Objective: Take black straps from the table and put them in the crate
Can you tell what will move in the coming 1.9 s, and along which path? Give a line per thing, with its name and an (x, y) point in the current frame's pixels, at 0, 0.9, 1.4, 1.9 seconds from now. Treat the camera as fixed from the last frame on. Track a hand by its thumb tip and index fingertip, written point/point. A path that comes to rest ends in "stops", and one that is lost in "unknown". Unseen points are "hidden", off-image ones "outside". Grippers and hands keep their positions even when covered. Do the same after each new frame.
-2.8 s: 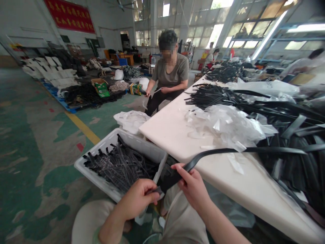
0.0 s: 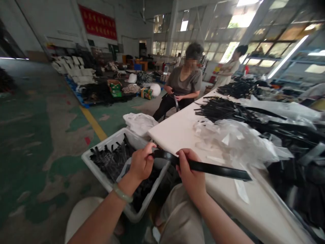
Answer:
black strap: (170, 157) (159, 173) (156, 175) (145, 188)
clear plastic sleeve: (148, 163) (142, 184) (146, 191) (141, 196)
left hand: (152, 155)/(156, 148) (152, 172)/(155, 160) (149, 173)/(158, 162) (144, 167)/(158, 159)
right hand: (180, 151)/(178, 156) (180, 170)/(177, 169) (159, 171)/(158, 176) (152, 170)/(152, 172)

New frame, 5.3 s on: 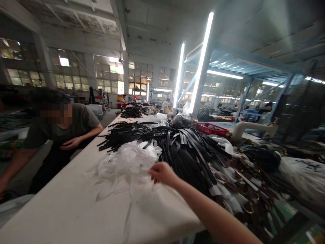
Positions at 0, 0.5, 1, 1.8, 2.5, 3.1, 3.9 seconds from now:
black strap: hidden hidden (138, 195) outside outside outside outside

